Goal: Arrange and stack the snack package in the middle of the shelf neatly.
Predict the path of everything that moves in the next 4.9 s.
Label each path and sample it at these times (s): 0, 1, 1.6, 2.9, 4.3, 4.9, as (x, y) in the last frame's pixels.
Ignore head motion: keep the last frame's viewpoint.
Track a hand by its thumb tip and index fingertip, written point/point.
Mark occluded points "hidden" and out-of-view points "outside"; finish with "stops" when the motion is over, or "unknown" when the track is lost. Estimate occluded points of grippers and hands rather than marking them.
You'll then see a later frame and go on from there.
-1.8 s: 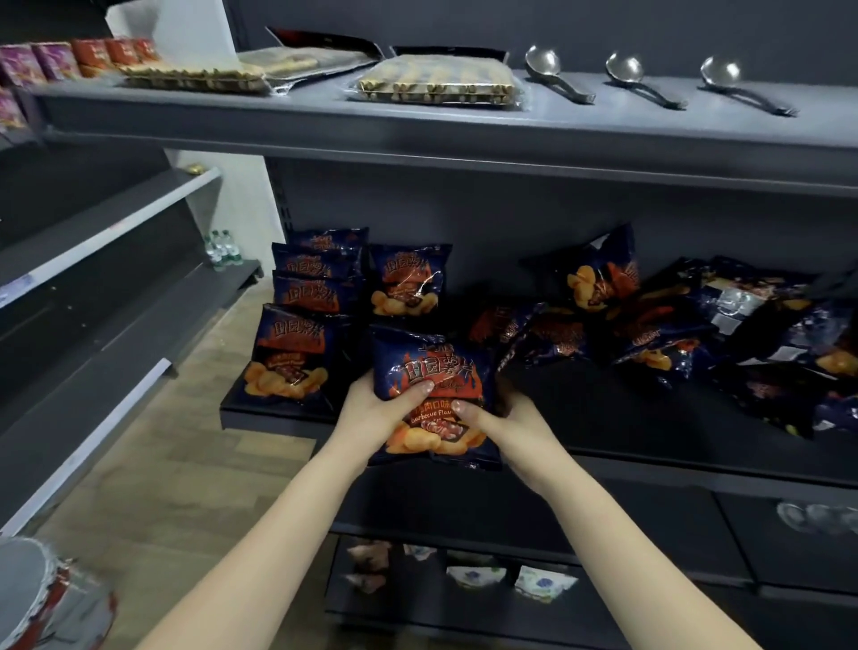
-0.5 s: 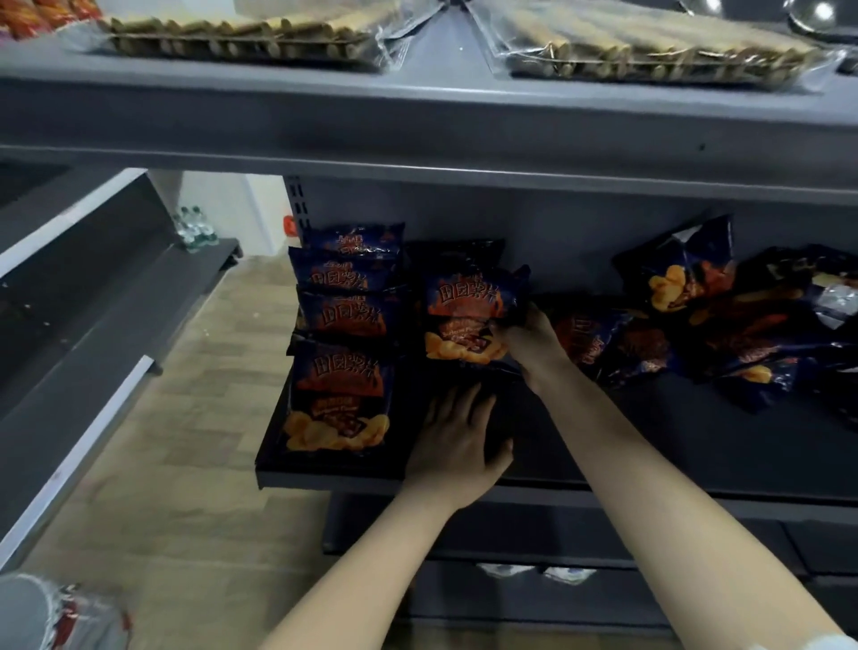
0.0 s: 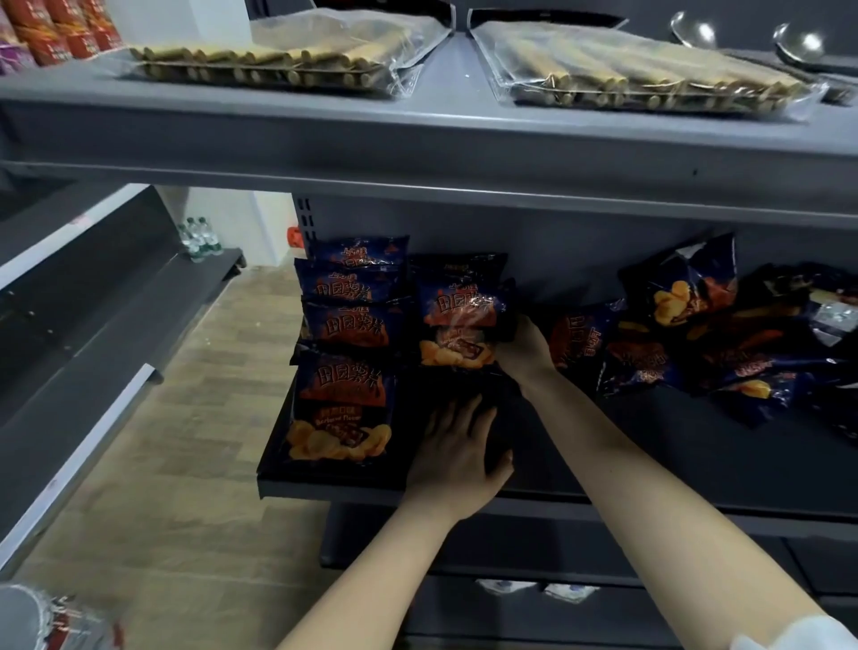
dark blue chip bag: (463, 326) (459, 306) stops
dark blue chip bag: (579, 335) (579, 335) (579, 335) (583, 424) (545, 383) (460, 355)
left hand: (508, 449)/(492, 399) (506, 444)/(491, 398) (551, 435)/(531, 379) (557, 404)/(536, 374) (506, 370)/(488, 343) (474, 449)/(466, 412)
right hand: (486, 334)/(489, 323) (556, 345)/(546, 307) (604, 388)/(624, 358) (661, 417)/(652, 415) (550, 404)/(567, 369) (476, 373)/(503, 321)

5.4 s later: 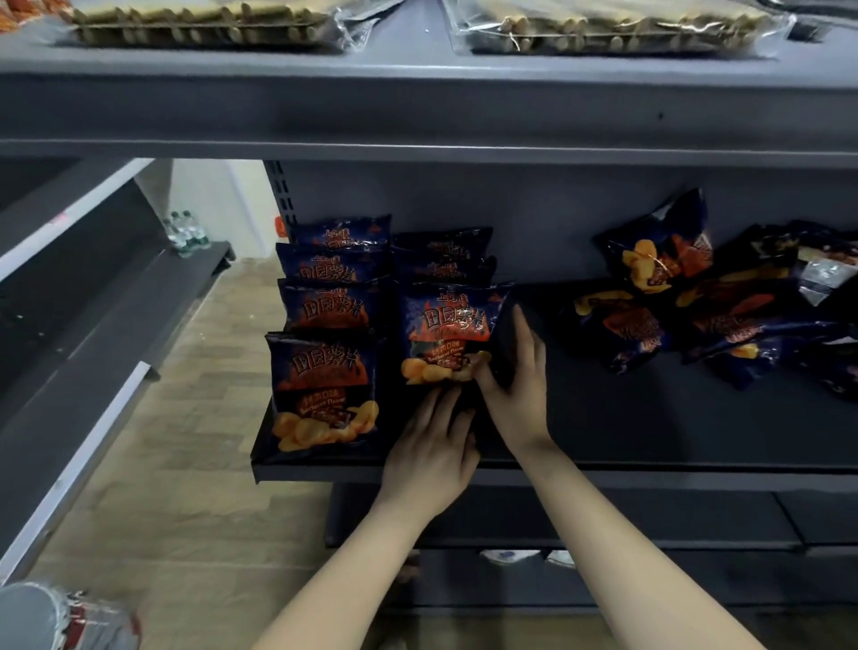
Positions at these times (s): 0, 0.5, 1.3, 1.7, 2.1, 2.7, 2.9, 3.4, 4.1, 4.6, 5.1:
dark blue chip bag: (621, 323) (621, 323) (621, 323) (621, 323) (615, 319) (580, 362) (588, 387) (567, 421) (449, 413) (455, 389) (451, 386)
left hand: (467, 440)/(462, 416) (468, 437)/(459, 413) (500, 429)/(502, 395) (592, 408)/(595, 370) (600, 370)/(593, 329) (565, 361)/(530, 323) (573, 346)/(560, 309) (572, 360)/(555, 346) (427, 392)/(402, 358) (455, 478)/(451, 412) (457, 501)/(444, 411)
right hand: (477, 359)/(517, 305) (457, 371)/(447, 330) (516, 365)/(530, 323) (619, 359)/(637, 318) (598, 379)/(626, 318) (617, 421)/(604, 352) (659, 425)/(627, 373) (660, 386)/(617, 370) (474, 458)/(479, 436) (480, 424)/(503, 387) (469, 436)/(501, 376)

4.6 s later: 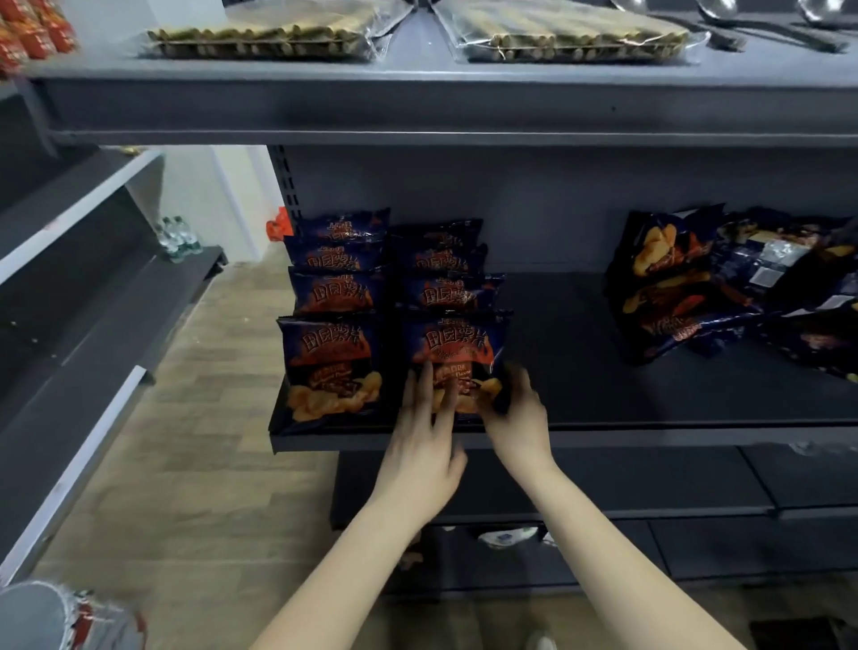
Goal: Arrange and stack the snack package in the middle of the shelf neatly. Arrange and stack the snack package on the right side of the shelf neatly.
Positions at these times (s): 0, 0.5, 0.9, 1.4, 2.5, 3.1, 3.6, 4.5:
dark blue chip bag: (681, 316) (681, 316) (681, 316) (681, 316) (699, 309) (672, 299) (639, 348) (611, 267)
left hand: (456, 441)/(451, 381) (458, 465)/(444, 383) (461, 445)/(450, 369) (476, 440)/(455, 360) (691, 354)/(674, 295) (658, 321)/(655, 292) (603, 351)/(569, 315) (566, 329)/(544, 290)
right hand: (477, 393)/(496, 360) (467, 405)/(495, 351) (478, 385)/(495, 350) (496, 388)/(512, 355) (760, 375)/(750, 344) (737, 312)/(733, 289) (702, 346)/(622, 363) (627, 273)/(625, 253)

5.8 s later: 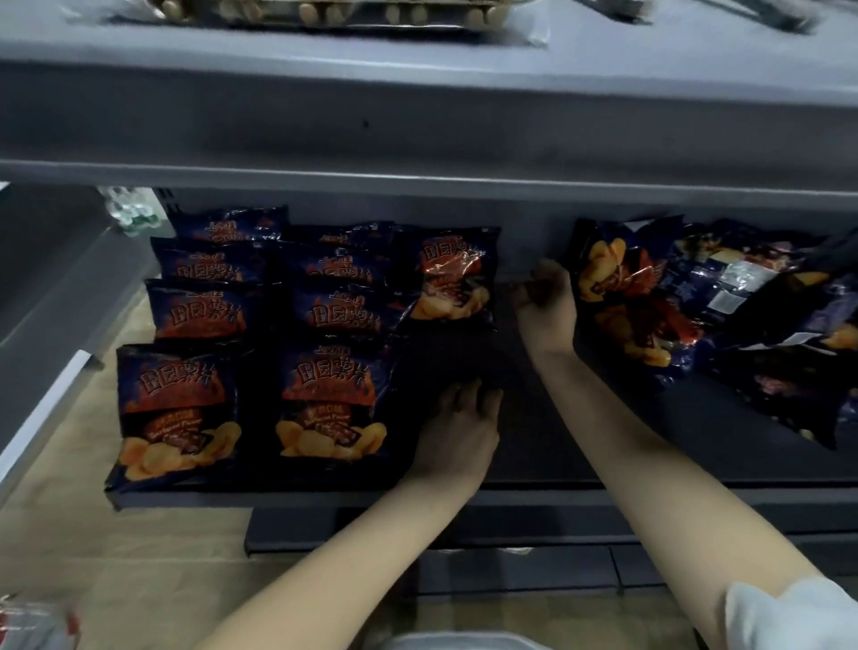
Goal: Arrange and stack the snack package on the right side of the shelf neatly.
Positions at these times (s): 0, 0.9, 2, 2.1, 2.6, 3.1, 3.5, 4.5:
dark blue chip bag: (649, 334) (658, 330) (582, 435) (565, 421) (549, 397) (537, 371) (478, 325) (448, 318)
left hand: (494, 428)/(492, 379) (677, 390)/(688, 313) (599, 430)/(560, 371) (579, 416)/(547, 371) (548, 394)/(526, 355) (519, 371)/(460, 323) (522, 436)/(512, 396) (515, 455)/(527, 421)
right hand: (519, 292)/(537, 265) (716, 428)/(723, 384) (593, 396)/(582, 374) (575, 386)/(576, 377) (565, 372)/(555, 358) (552, 350)/(547, 334) (500, 308)/(508, 294) (510, 307)/(535, 284)

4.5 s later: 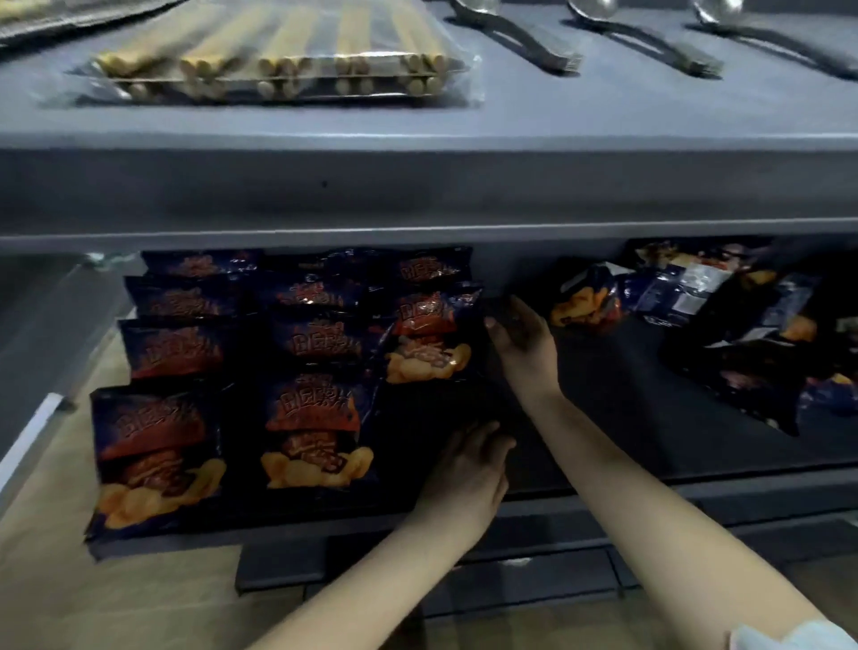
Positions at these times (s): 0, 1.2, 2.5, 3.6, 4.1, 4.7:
dark blue chip bag: (751, 382) (751, 382) (728, 388) (477, 369) (486, 360) (475, 377)
left hand: (502, 467)/(511, 432) (745, 409)/(754, 352) (747, 407)/(771, 371) (437, 383)/(407, 342) (461, 386)/(450, 344) (483, 437)/(479, 369)
right hand: (488, 322)/(510, 298) (834, 379)/(820, 347) (803, 357)/(808, 396) (532, 367)/(492, 362) (528, 386)/(513, 341) (493, 395)/(499, 363)

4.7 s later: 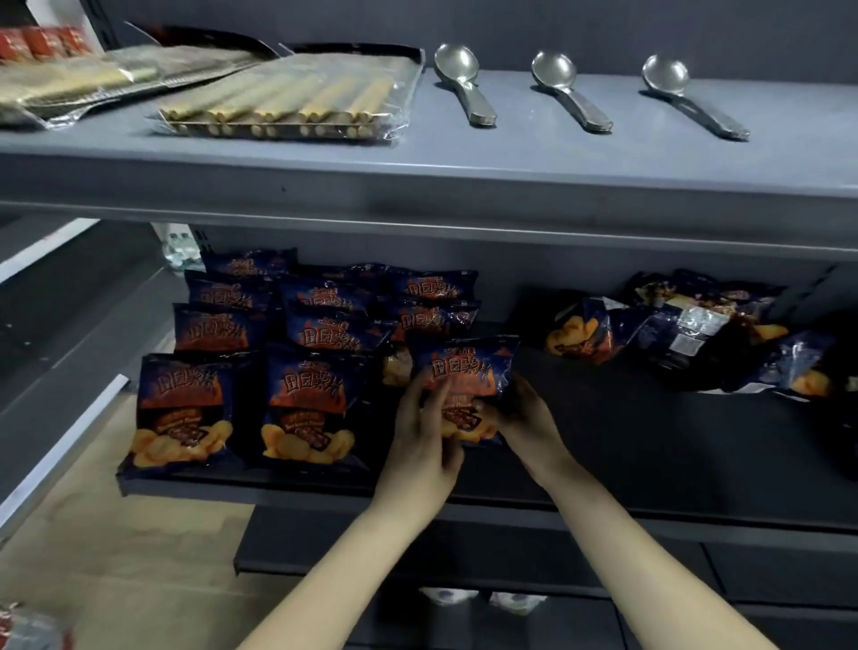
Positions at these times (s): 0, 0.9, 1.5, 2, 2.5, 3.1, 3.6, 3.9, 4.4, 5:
dark blue chip bag: (459, 386) (432, 374) (416, 375) stops
dark blue chip bag: (775, 362) (775, 362) (775, 362) (775, 362) (766, 359) (724, 378) (590, 436) (550, 422) (502, 414) (493, 393)
left hand: (454, 438)/(452, 373) (435, 450)/(423, 382) (562, 473)/(571, 414) (718, 425)/(704, 364) (783, 364)/(765, 343) (699, 337)/(709, 331) (576, 379)/(562, 369) (580, 438)/(556, 404) (502, 425)/(497, 394) (495, 439)/(479, 378)
right hand: (471, 404)/(481, 375) (434, 398)/(484, 354) (593, 422)/(624, 402) (766, 410)/(801, 380) (818, 442)/(834, 412) (830, 407)/(787, 360) (623, 442)/(595, 383) (589, 428)/(549, 387) (524, 419)/(511, 391) (548, 347)/(526, 328)

